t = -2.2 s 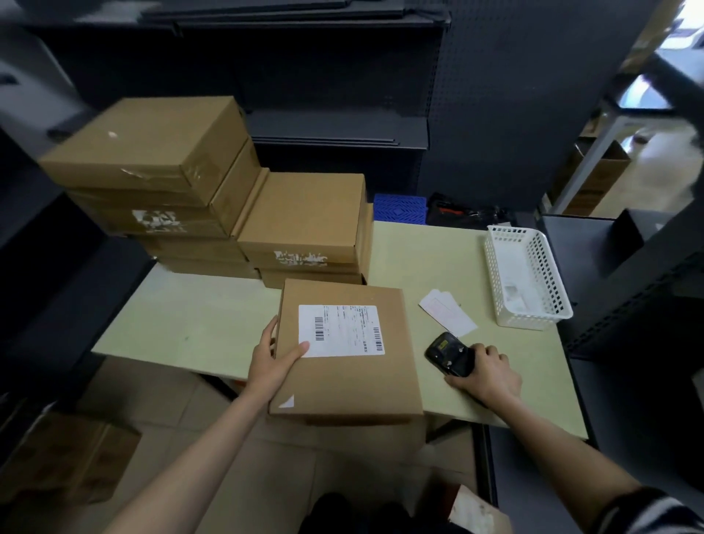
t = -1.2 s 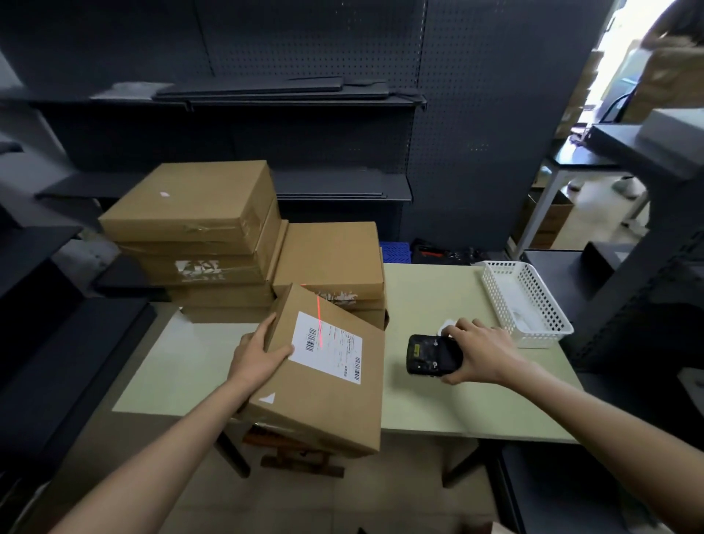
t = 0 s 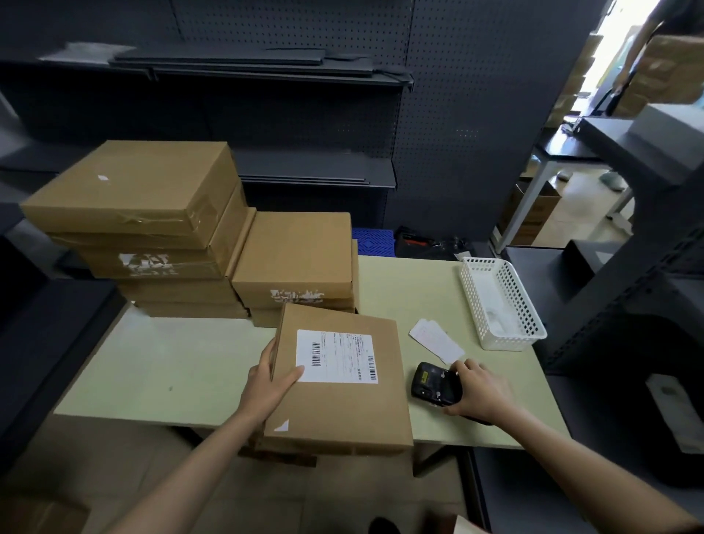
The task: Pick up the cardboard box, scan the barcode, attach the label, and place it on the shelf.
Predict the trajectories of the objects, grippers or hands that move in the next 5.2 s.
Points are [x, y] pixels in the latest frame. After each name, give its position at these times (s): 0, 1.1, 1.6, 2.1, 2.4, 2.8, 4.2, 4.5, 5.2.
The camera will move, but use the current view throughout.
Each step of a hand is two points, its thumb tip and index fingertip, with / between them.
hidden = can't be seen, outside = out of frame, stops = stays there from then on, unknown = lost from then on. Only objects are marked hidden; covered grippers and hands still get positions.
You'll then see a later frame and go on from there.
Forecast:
cardboard box with shipping label: [338, 379] [369, 380] [369, 380] [368, 379] [368, 379] [360, 389] stops
black handheld barcode scanner: [442, 388] [464, 389] stops
small white sticker label: [438, 340] [438, 340] [429, 333] [434, 336] [437, 331] [410, 313] [349, 305] [347, 306] [355, 319]
left hand: [305, 366]/[278, 336] [334, 374]/[296, 352] [335, 375]/[296, 353] [334, 374]/[295, 353] [330, 379]/[291, 358] [344, 344]/[343, 348] [338, 309]/[339, 318] [335, 309]/[336, 319] [356, 332]/[354, 332]
right hand: [440, 409]/[452, 373] [442, 354]/[445, 344] [436, 351]/[442, 332] [449, 327]/[450, 334] [451, 325]/[452, 334] [423, 313]/[424, 321] [379, 326]/[377, 332] [375, 327]/[373, 332] [365, 339]/[363, 341]

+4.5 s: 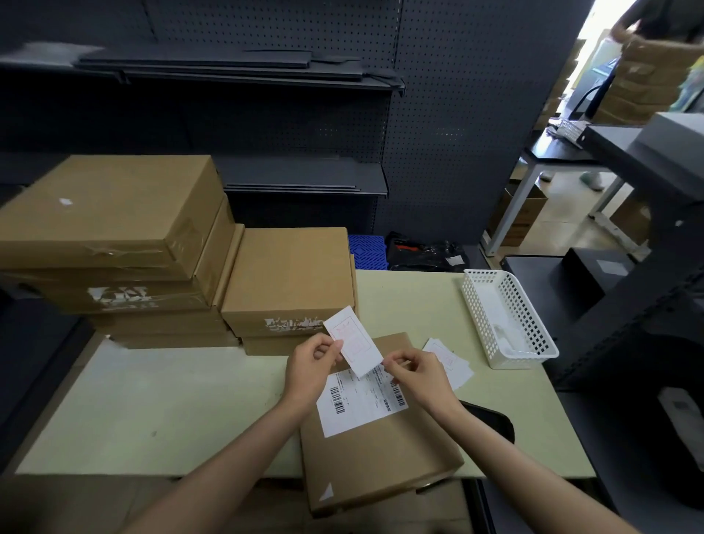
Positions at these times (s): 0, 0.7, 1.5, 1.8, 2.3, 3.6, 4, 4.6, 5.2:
small white sticker label: [353, 341] [363, 356] [363, 378] [361, 377] [361, 382] [361, 374] [366, 360] [376, 389] [372, 399]
left hand: [338, 342]/[340, 353] [364, 369]/[361, 368] [363, 381]/[366, 379] [357, 381]/[369, 371] [360, 383]/[363, 381] [363, 380]/[366, 370] [368, 382]/[375, 372] [378, 369]/[373, 373] [376, 371]/[378, 375]
right hand: [383, 360]/[382, 367] [373, 375]/[371, 379] [366, 384]/[367, 389] [365, 384]/[366, 387] [364, 390]/[364, 391] [361, 382]/[360, 380] [373, 379]/[371, 382] [391, 387]/[388, 391] [397, 393]/[394, 400]

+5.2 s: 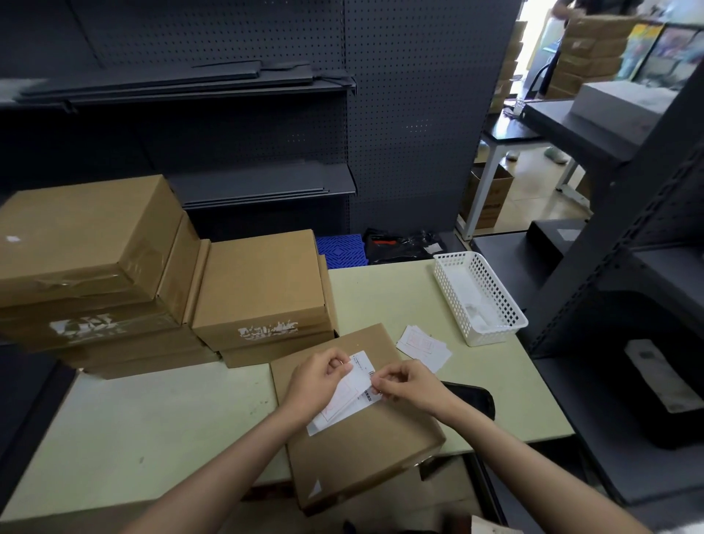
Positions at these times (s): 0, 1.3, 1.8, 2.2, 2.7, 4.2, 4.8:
small white sticker label: [348, 391] [362, 379] [368, 376] [359, 357] [389, 326] [402, 343] [351, 344]
white label backing paper: hidden hidden hidden [400, 375] [438, 359] hidden hidden
left hand: [350, 363]/[351, 367] [367, 390]/[363, 392] [355, 374]/[356, 379] [339, 358]/[341, 362] [370, 337]/[372, 337] [387, 348]/[391, 348] [328, 337]/[331, 337]
right hand: [372, 382]/[370, 388] [373, 383]/[371, 385] [386, 381]/[388, 383] [428, 380]/[431, 383] [449, 362]/[452, 368] [406, 326]/[405, 322] [372, 330]/[374, 334]

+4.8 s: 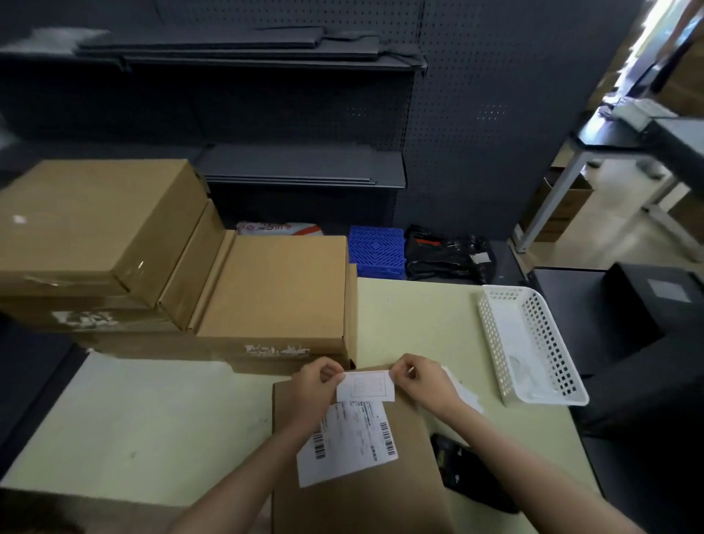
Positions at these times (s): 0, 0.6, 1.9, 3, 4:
cardboard box with shipping label: [354, 457] [354, 457] [359, 469] [353, 457] outside
small white sticker label: [365, 386] [364, 381] [363, 382] [364, 388] [28, 440]
left hand: [341, 373]/[344, 373] [340, 366]/[345, 367] [339, 393]/[341, 376] [276, 465]/[275, 447] outside
right hand: [393, 372]/[395, 379] [393, 373]/[394, 379] [386, 395]/[383, 370] [424, 432]/[412, 420] [195, 446]/[181, 415]

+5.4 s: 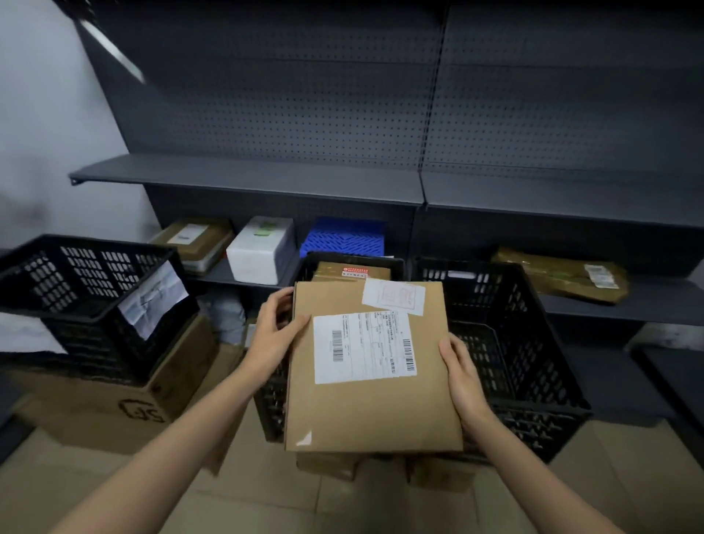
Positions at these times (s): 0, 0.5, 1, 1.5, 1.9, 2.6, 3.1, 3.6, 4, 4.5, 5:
cardboard box with shipping label: [372, 364] [379, 307] [352, 297] [337, 303] [337, 334] [344, 344] [342, 346] [347, 347] [347, 347] [347, 347] hidden
small white sticker label: [394, 296] [389, 242] [357, 236] [351, 262] [352, 307] [342, 336] [345, 339] [351, 338] hidden hidden hidden
left hand: [306, 315]/[296, 291] [337, 246]/[338, 235] [330, 238]/[327, 243] [328, 263]/[332, 255] [331, 303]/[337, 289] [324, 339]/[334, 314] [329, 334]/[339, 322] [374, 318]/[378, 318] [447, 368]/[447, 362] outside outside
right hand: [443, 339]/[439, 332] [429, 276]/[423, 269] [397, 268]/[395, 260] [375, 267]/[386, 259] [362, 310]/[369, 294] [356, 344]/[365, 313] [362, 349]/[366, 318] [398, 328]/[399, 326] [482, 386]/[486, 392] outside outside

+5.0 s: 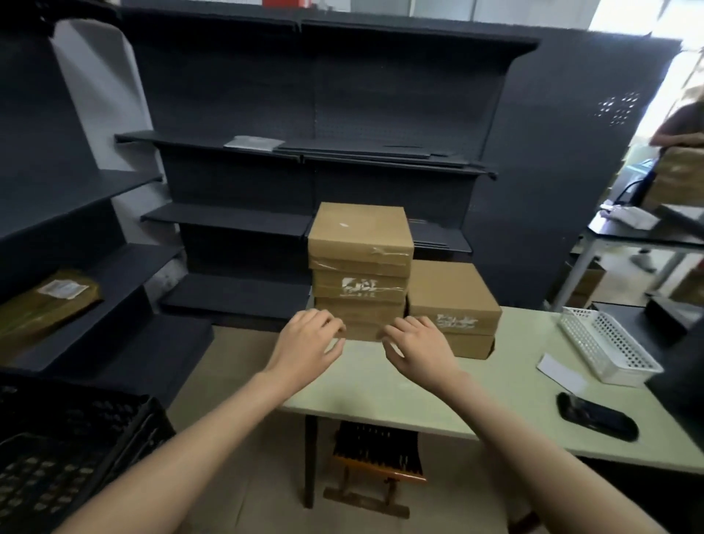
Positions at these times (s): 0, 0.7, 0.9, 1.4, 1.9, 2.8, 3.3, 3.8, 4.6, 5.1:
cardboard box with small white scrap: [361, 236] [361, 236] [361, 236] [362, 245] [361, 247] [401, 234] [479, 288] [509, 360] [461, 374] [435, 371]
left hand: [339, 343]/[338, 336] [347, 225]/[346, 223] [346, 215]/[344, 213] [338, 219]/[327, 209] [335, 222]/[313, 215] [358, 218]/[350, 196] [433, 265]/[428, 245] [467, 336]/[464, 316] [432, 343]/[424, 332] [430, 333]/[413, 320]
right hand: [388, 344]/[387, 345] [390, 234]/[389, 230] [394, 219]/[391, 212] [392, 223]/[398, 214] [394, 224]/[411, 217] [445, 229]/[469, 211] [553, 287]/[562, 271] [589, 356]/[590, 342] [519, 373]/[521, 364] [486, 376]/[489, 366]

